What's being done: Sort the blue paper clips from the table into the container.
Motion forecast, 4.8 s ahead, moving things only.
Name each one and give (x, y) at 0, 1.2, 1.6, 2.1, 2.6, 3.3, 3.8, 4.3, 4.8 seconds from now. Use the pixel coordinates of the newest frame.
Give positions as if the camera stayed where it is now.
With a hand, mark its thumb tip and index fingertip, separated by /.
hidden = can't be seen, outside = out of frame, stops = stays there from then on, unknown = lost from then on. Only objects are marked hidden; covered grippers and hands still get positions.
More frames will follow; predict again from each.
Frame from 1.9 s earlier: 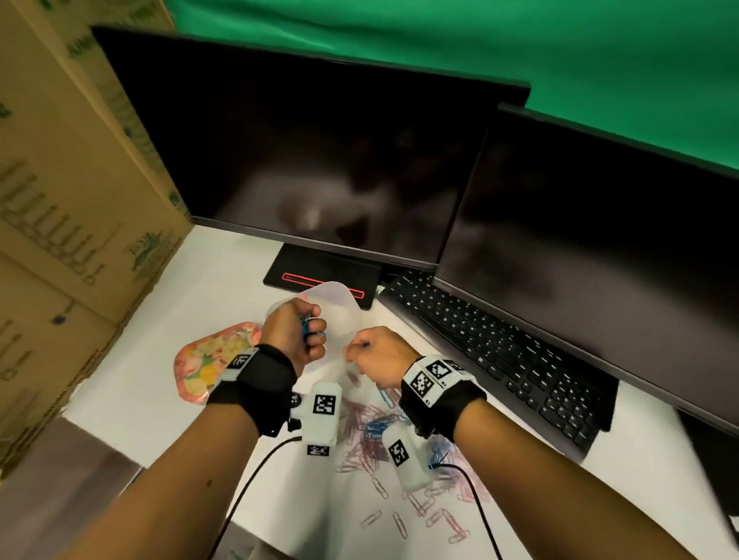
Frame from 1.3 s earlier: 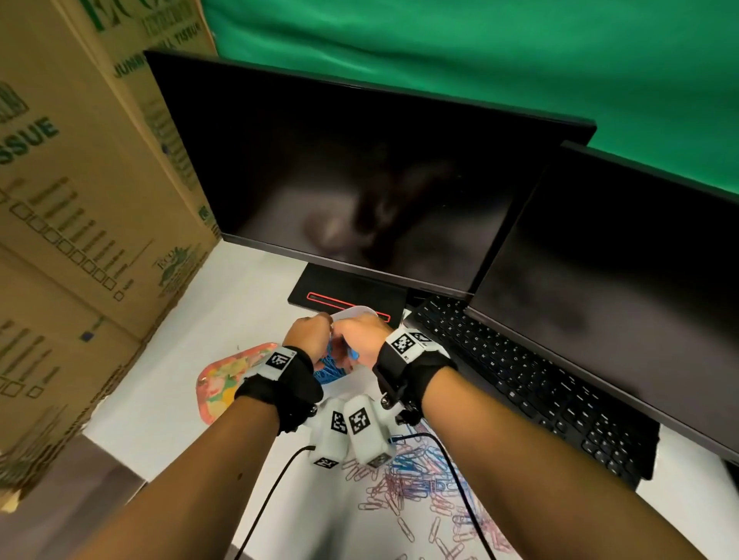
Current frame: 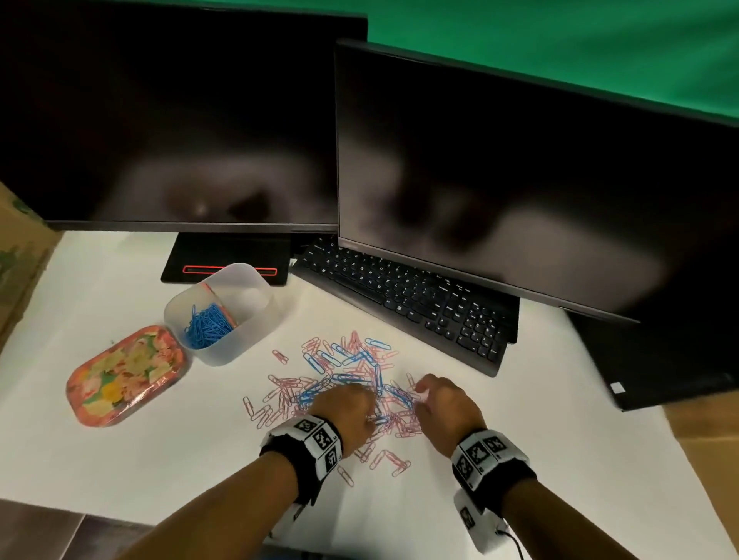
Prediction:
bunch of blue paper clips: hidden hidden hidden hidden (313, 348) hidden hidden (268, 343) (257, 318)
left hand: (373, 416)/(371, 409) (349, 380)/(349, 382) (346, 370)/(349, 366) (354, 376)/(357, 355) (312, 330)/(321, 331) (311, 386)/(312, 383) (298, 370)/(302, 368) (245, 312)/(282, 314) (249, 298)/(278, 300)
right hand: (417, 400)/(417, 386) (405, 378)/(394, 363) (367, 363)/(373, 360) (371, 336)/(376, 333) (349, 331)/(338, 325) (361, 371)/(359, 369) (355, 362)/(352, 353) (270, 329)/(263, 320) (256, 329)/(258, 318)

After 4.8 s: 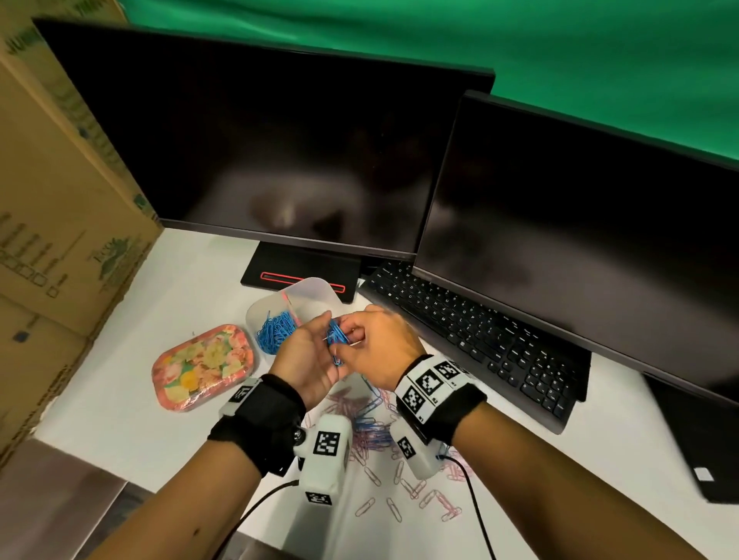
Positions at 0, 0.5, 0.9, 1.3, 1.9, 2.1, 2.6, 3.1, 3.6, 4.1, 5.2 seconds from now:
bunch of blue paper clips: (336, 336) (354, 369) (303, 328) hidden hidden hidden hidden hidden hidden hidden hidden
left hand: (331, 316)/(358, 321) (350, 363)/(368, 350) (288, 350)/(308, 323) (250, 321)/(261, 304) (368, 392)/(386, 397) (367, 392)/(383, 384) (365, 423)/(371, 428) (368, 421)/(372, 415) (336, 409)/(355, 399) (356, 406)/(362, 406) (328, 379)/(336, 377)
right hand: (335, 346)/(337, 336) (374, 348)/(377, 351) (311, 336)/(313, 339) (273, 311)/(280, 316) (435, 385)/(433, 394) (445, 405)/(432, 411) (415, 425)/(411, 424) (396, 425)/(393, 417) (424, 413)/(408, 391) (400, 431)/(397, 415) (374, 405)/(363, 399)

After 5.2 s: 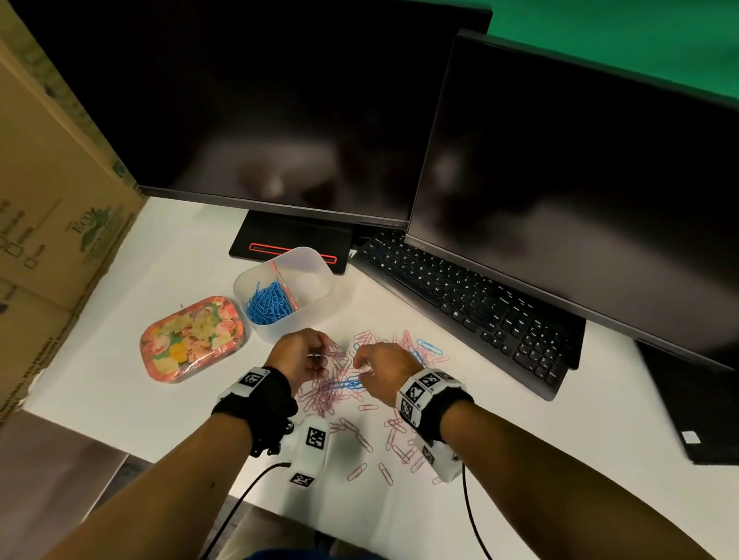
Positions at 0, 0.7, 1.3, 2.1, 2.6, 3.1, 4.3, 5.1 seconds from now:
left hand: (319, 349)/(327, 346) (342, 380)/(346, 375) (332, 341)/(346, 343) (356, 352)/(358, 351) (347, 341)/(366, 342) (324, 310)/(347, 304) (395, 377)/(404, 371) (374, 373)/(381, 352)
right hand: (366, 374)/(355, 368) (377, 363)/(368, 364) (362, 373)/(365, 371) (393, 360)/(386, 351) (390, 339)/(381, 330) (334, 305)/(323, 301) (431, 382)/(429, 374) (431, 378)/(423, 366)

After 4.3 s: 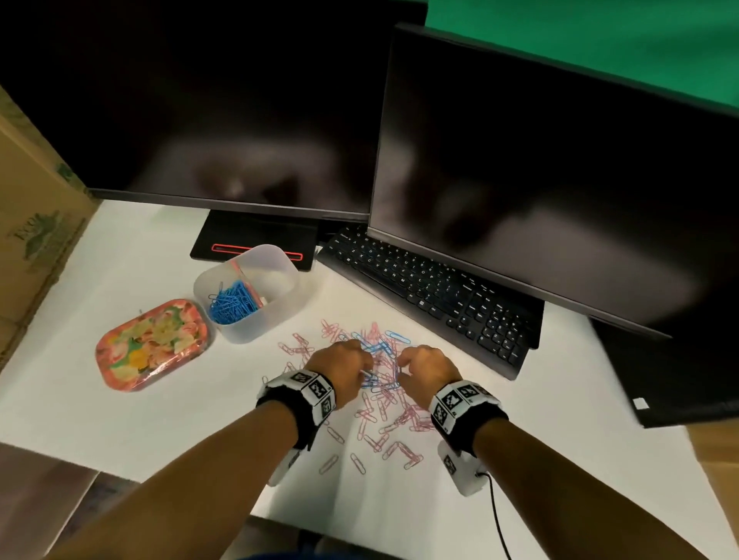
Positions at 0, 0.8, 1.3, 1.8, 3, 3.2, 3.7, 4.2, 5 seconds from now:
bunch of blue paper clips: hidden hidden (455, 376) hidden (432, 370) (437, 375) hidden hidden hidden
left hand: (364, 368)/(373, 362) (343, 366)/(349, 344) (339, 359)/(344, 356) (359, 382)/(359, 385) (363, 361)/(376, 348) (350, 360)/(370, 353) (369, 360)/(367, 376) (370, 384)/(369, 383) (346, 349)/(354, 337)
right hand: (400, 371)/(398, 363) (399, 367)/(392, 356) (448, 365)/(439, 362) (427, 382)/(427, 391) (429, 352)/(428, 354) (429, 362)/(414, 353) (393, 382)/(396, 382) (409, 383)/(402, 385) (385, 383)/(394, 384)

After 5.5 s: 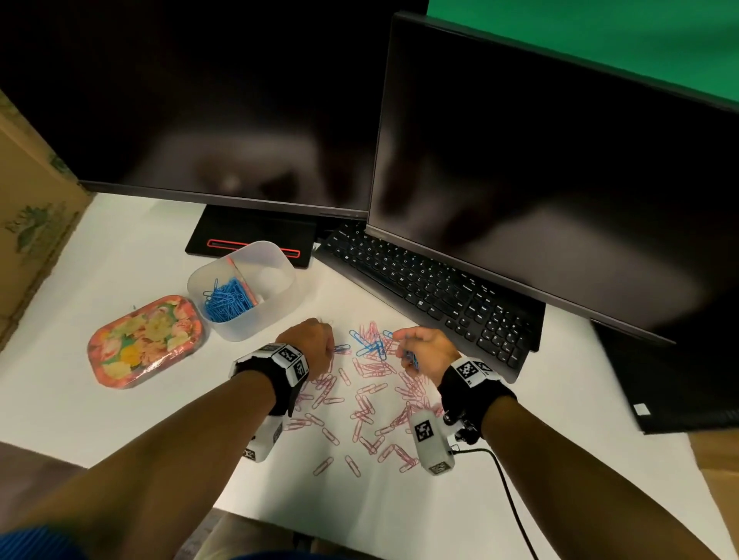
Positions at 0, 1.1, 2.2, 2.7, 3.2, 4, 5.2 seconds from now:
bunch of blue paper clips: (411, 359) hidden (409, 357) hidden hidden hidden (224, 296)
left hand: (331, 348)/(331, 346) (340, 343)/(341, 339) (359, 346)/(359, 346) (335, 332)/(342, 316) (347, 306)/(347, 321) (354, 346)/(352, 338) (220, 268)/(221, 278)
right hand: (406, 347)/(394, 342) (405, 347)/(405, 335) (405, 347)/(392, 342) (365, 346)/(382, 350) (383, 349)/(385, 340) (393, 358)/(389, 351) (228, 274)/(236, 288)

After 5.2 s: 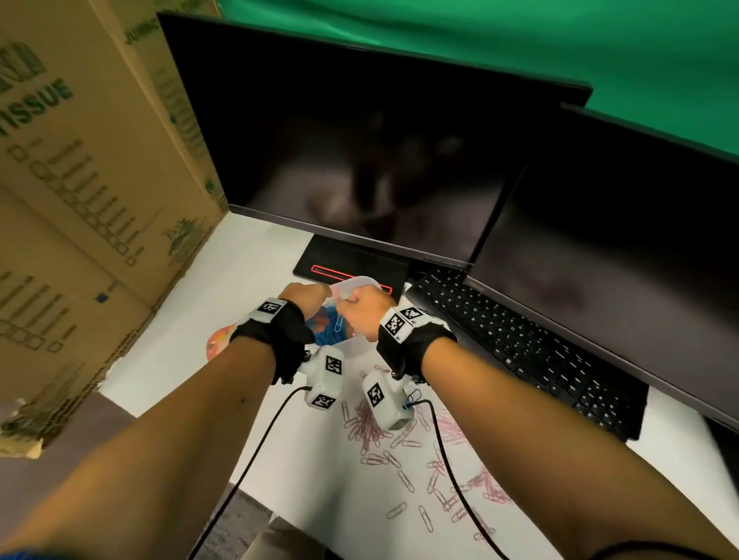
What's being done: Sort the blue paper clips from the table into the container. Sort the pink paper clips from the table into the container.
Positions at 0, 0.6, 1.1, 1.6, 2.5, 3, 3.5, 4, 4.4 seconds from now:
pile of pink paper clips: (404, 448) (404, 448) (395, 431) (411, 434) (425, 442) (425, 427) (432, 425) stops
left hand: (332, 296)/(330, 304) (336, 371)/(342, 371) (396, 412)/(388, 357) (359, 442)/(364, 394) (396, 538)/(379, 520) (408, 475)/(403, 450) (420, 484)/(430, 390) (452, 459)/(456, 414) (468, 403)/(461, 380)
right hand: (341, 303)/(349, 319) (417, 326)/(406, 329) (407, 390)/(401, 357) (511, 436)/(500, 403) outside (442, 549)/(443, 555) (519, 496)/(516, 456) (465, 446)/(472, 420) (477, 428)/(474, 429)

